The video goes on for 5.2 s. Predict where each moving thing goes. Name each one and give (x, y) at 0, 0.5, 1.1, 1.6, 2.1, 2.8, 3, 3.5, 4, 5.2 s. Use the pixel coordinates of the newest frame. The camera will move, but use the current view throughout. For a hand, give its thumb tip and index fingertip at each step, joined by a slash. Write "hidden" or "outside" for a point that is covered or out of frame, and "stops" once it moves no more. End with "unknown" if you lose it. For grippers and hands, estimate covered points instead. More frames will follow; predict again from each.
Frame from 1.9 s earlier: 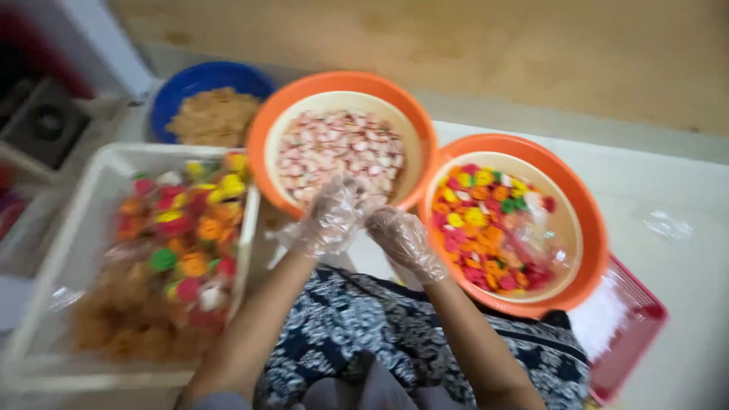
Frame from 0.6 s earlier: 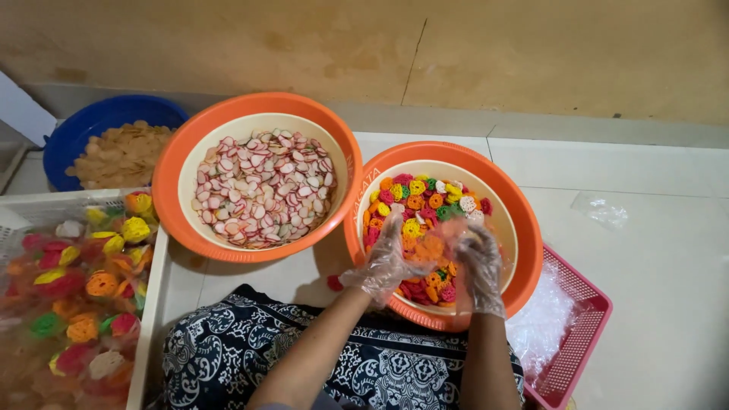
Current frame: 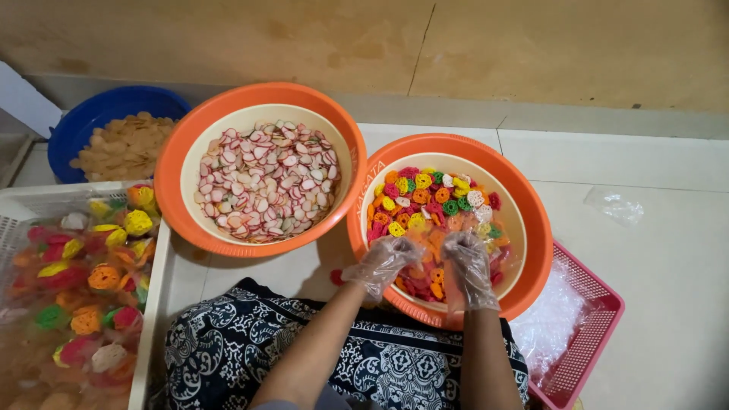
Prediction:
small clear plastic bag: (431, 248) (430, 248) (430, 253) (424, 257) (418, 254) (410, 249) (411, 250) (399, 238) stops
left hand: (431, 259)/(421, 259) (388, 247)/(382, 251) (382, 252)/(378, 264) (382, 250)/(380, 258) (396, 281)/(400, 252) (392, 227)/(392, 225) (393, 221)/(392, 220) (409, 231)/(389, 226) (410, 224)/(411, 227) (393, 212)/(406, 230)
right hand: (439, 246)/(442, 246) (436, 242)/(448, 238) (434, 240)/(445, 231) (431, 252)/(434, 255) (443, 259)/(440, 234) (424, 267)/(420, 258) (422, 264)/(419, 256) (410, 269)/(405, 242) (404, 251)/(400, 242) (417, 246)/(417, 239)

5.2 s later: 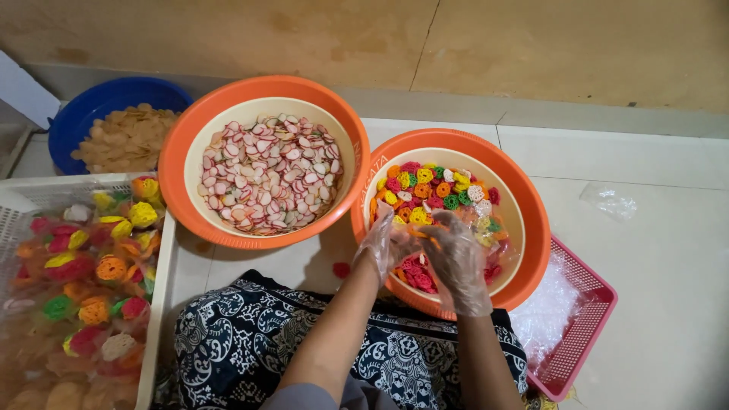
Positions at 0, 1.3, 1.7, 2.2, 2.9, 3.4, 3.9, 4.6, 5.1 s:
left hand: (396, 204)/(408, 223) (378, 209)/(398, 218) (376, 209)/(396, 219) (383, 209)/(396, 217) (379, 208)/(393, 224) (374, 206)/(405, 214) (362, 239)/(389, 220) (371, 214)/(398, 221) (369, 218)/(395, 229)
right hand: (419, 238)/(420, 231) (420, 251)/(418, 247) (405, 251)/(408, 254) (413, 270)/(413, 267) (416, 229)/(420, 224) (436, 226)/(436, 218) (416, 252)/(418, 248) (418, 228)/(418, 220) (452, 204)/(447, 197)

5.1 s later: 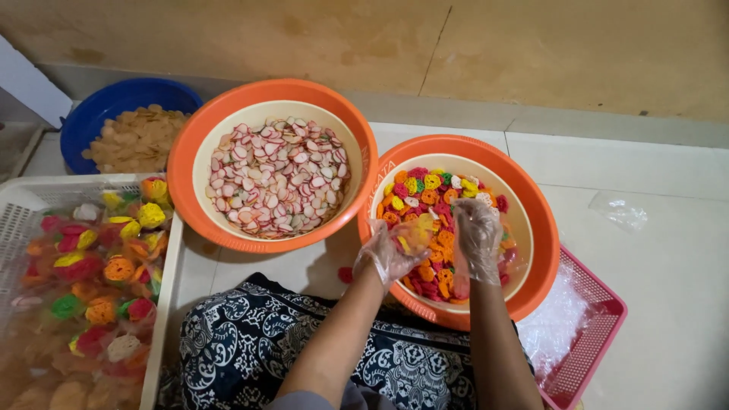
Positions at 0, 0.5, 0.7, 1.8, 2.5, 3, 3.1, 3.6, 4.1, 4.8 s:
green flower-shaped cracker: hidden hidden hidden hidden hidden hidden (436, 229) (402, 229) stops
right hand: (458, 208)/(453, 200) (414, 208)/(407, 198) (409, 212)/(405, 206) (437, 189)/(435, 183) (452, 217)/(452, 218) (425, 242)/(428, 236) (430, 232)/(433, 224) (428, 222)/(423, 211) (426, 229)/(422, 223) (421, 244)/(423, 227)

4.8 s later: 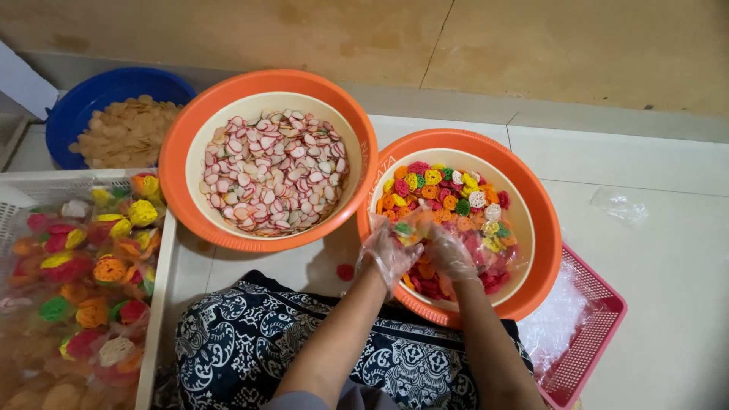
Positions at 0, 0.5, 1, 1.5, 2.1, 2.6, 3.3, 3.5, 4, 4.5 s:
left hand: (389, 217)/(401, 228) (383, 209)/(404, 211) (387, 203)/(399, 221) (389, 212)/(404, 228) (399, 215)/(408, 223) (391, 213)/(396, 217) (395, 212)/(401, 222) (394, 212)/(404, 224) (391, 217)/(404, 221) (390, 212)/(398, 229)
right hand: (422, 243)/(425, 225) (418, 254)/(421, 251) (454, 213)/(470, 193) (428, 225)/(430, 217) (459, 204)/(461, 195) (412, 246)/(414, 240) (443, 212)/(444, 206) (421, 227)/(417, 213) (428, 244)/(428, 240) (418, 258)/(425, 259)

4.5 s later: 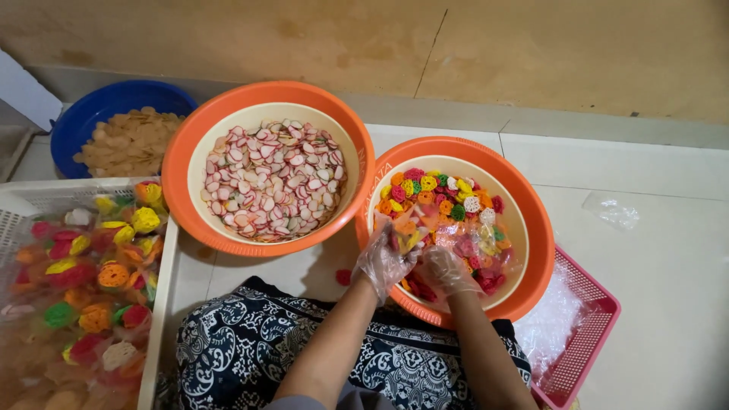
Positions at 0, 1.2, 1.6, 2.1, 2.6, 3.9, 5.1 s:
left hand: (390, 217)/(398, 234) (389, 212)/(410, 234) (387, 213)/(410, 225) (389, 220)/(406, 228) (404, 227)/(411, 230) (393, 217)/(405, 222) (396, 218)/(403, 228)
right hand: (418, 263)/(425, 264) (438, 264)/(439, 260) (433, 274)/(438, 272) (444, 267)/(430, 268) (430, 221)/(426, 216) (440, 248)/(439, 242) (423, 252)/(428, 250)

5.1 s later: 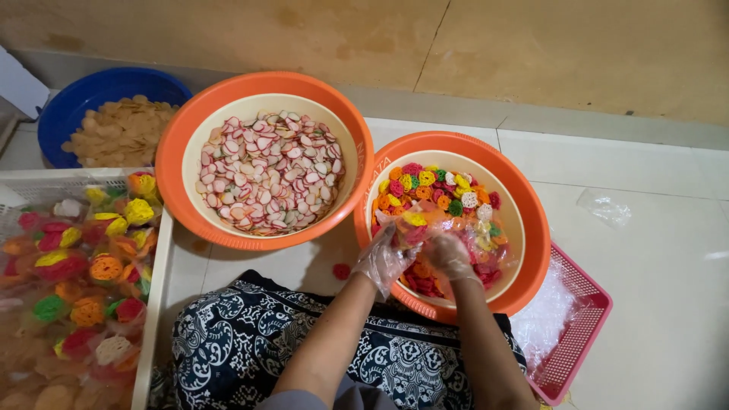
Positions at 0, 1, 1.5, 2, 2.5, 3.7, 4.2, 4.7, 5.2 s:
small clear plastic bag: (415, 227) (414, 227) (419, 233) (413, 244) (325, 256) (80, 314) (37, 320) (26, 325) (26, 325)
left hand: (396, 212)/(404, 222) (396, 214)/(408, 217) (398, 223)/(405, 224) (438, 226)/(427, 211) (285, 203)/(310, 198) (30, 293)/(25, 295) (18, 286)/(4, 306) (220, 216)/(205, 211) (416, 238)/(400, 218)
right hand: (421, 246)/(425, 244) (438, 227)/(442, 218) (423, 247)/(424, 243) (424, 252)/(424, 258) (320, 254)/(328, 257) (110, 293)/(106, 289) (92, 300)/(85, 284) (220, 269)/(215, 260) (415, 250)/(416, 235)

